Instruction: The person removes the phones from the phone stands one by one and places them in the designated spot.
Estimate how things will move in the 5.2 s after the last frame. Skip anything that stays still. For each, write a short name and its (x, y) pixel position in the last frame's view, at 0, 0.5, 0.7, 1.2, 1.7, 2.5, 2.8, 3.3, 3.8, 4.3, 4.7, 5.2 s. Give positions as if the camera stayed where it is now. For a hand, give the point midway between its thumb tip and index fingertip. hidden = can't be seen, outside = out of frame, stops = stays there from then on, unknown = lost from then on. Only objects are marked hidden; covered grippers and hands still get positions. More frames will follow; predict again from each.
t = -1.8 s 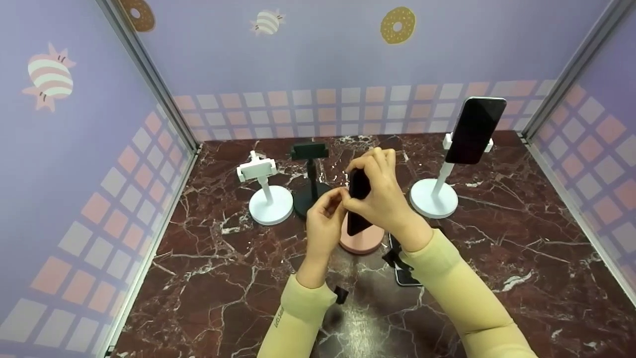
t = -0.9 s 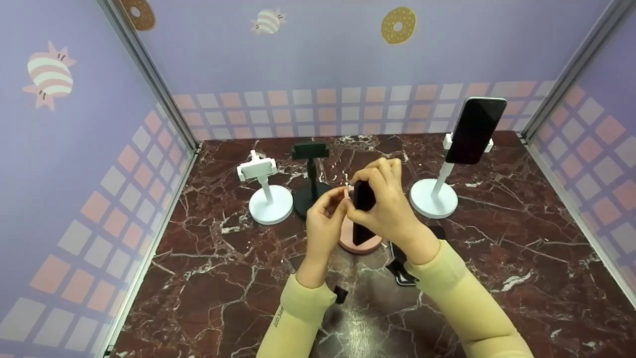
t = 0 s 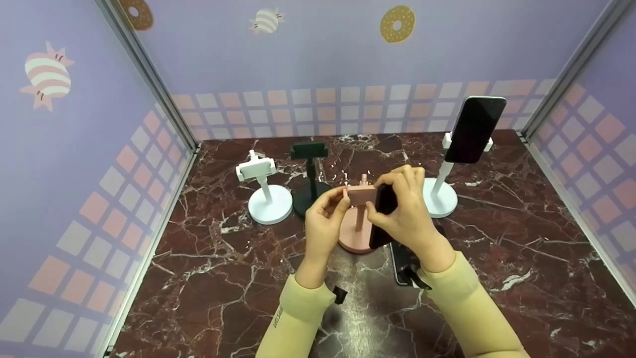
black smartphone: (387, 215) (396, 218) (399, 219) (408, 223) (422, 227) (435, 231) (440, 232) (448, 235) (456, 235) (466, 237) (471, 242) (473, 247)
pink phone stand: (361, 218) (361, 218) (361, 218) (361, 218) (361, 218) (361, 218) (361, 218) (362, 219) (361, 218) (361, 216) (362, 211) (364, 199)
left hand: (344, 190) (344, 190) (343, 190) (343, 190) (347, 196) (353, 194) (356, 195) (358, 196) (356, 197) (356, 196) (356, 192) (362, 178)
right hand: (369, 189) (381, 192) (385, 194) (396, 197) (410, 200) (423, 205) (428, 207) (437, 208) (444, 208) (456, 210) (458, 214) (455, 220)

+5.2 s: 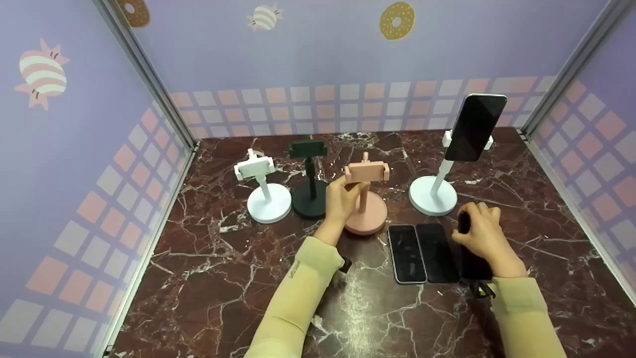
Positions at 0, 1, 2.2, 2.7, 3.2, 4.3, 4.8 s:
pink phone stand: (364, 198) (360, 181) stops
left hand: (361, 177) (359, 162) stops
right hand: (455, 219) (447, 222) (441, 222) stops

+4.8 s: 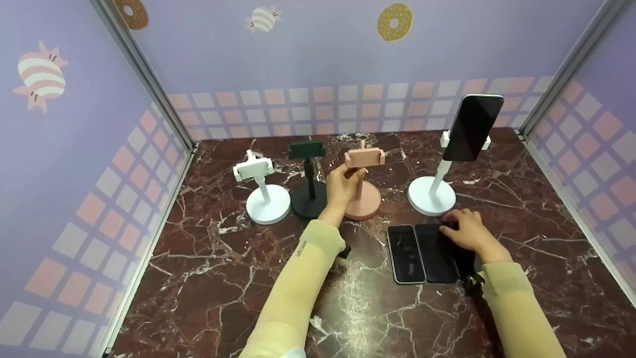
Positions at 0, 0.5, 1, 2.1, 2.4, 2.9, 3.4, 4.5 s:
smartphone with pale green edge: (472, 127) (472, 127) (472, 127) (472, 127) (472, 127) (471, 129) (470, 130) (452, 149)
tall white phone stand: (441, 173) (441, 173) (441, 173) (441, 173) (441, 173) (442, 173) (442, 174) (425, 195)
left hand: (358, 165) (353, 168) (381, 177) (436, 140) (443, 132) (443, 132) (443, 135) (420, 155)
right hand: (439, 219) (445, 215) (457, 192) (481, 138) (479, 135) (478, 136) (477, 137) (461, 159)

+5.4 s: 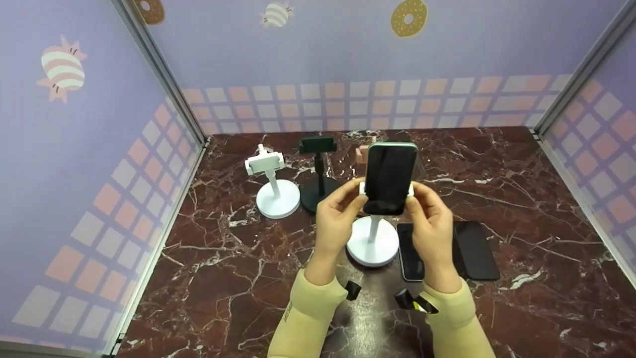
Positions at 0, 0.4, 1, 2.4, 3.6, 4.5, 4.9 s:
right hand: (402, 185) (394, 188) (396, 188) (360, 151) (362, 153) stops

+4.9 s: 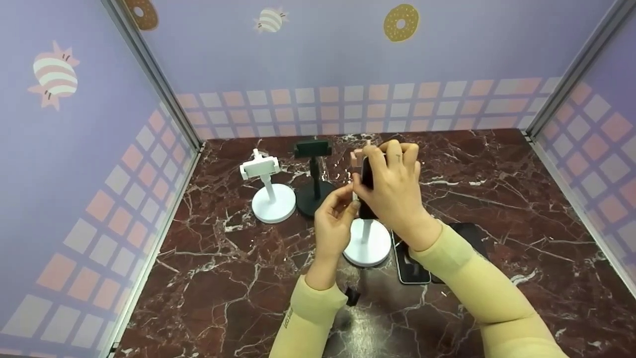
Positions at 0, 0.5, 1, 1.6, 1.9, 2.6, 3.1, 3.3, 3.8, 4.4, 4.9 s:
smartphone with pale green edge: (380, 186) (380, 187) (381, 188) (381, 189) (381, 190) (378, 193) (373, 196) (372, 198) (376, 203) (401, 207) (422, 211)
right hand: (358, 159) (360, 160) (358, 161) (362, 163) (363, 164) (360, 167) (353, 175) (351, 178) (356, 183) (384, 185) (406, 187)

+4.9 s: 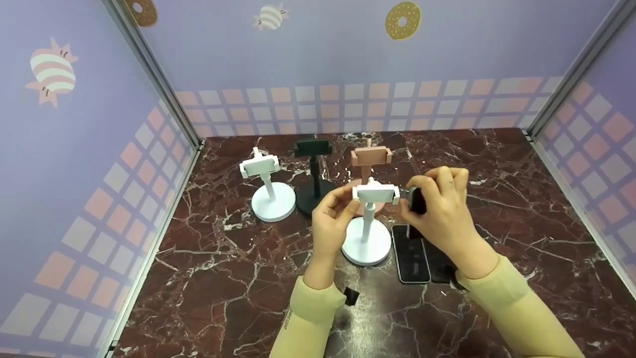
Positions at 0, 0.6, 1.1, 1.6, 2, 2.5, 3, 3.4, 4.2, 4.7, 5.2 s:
smartphone with pale green edge: (422, 211) (450, 215) (474, 219) (495, 224) (505, 228) (509, 237) (507, 242) (505, 245) (501, 248) stops
tall white phone stand: (368, 223) (368, 223) (368, 223) (368, 223) (368, 222) (368, 222) (368, 223) (368, 223) (373, 218) (394, 209) (412, 195)
left hand: (353, 190) (355, 194) (355, 197) (362, 203) (368, 206) (368, 206) (368, 206) (368, 206) (375, 202) (396, 191) (415, 177)
right hand: (407, 187) (436, 191) (461, 192) (482, 193) (488, 199) (487, 209) (482, 217) (478, 221) (472, 219) stops

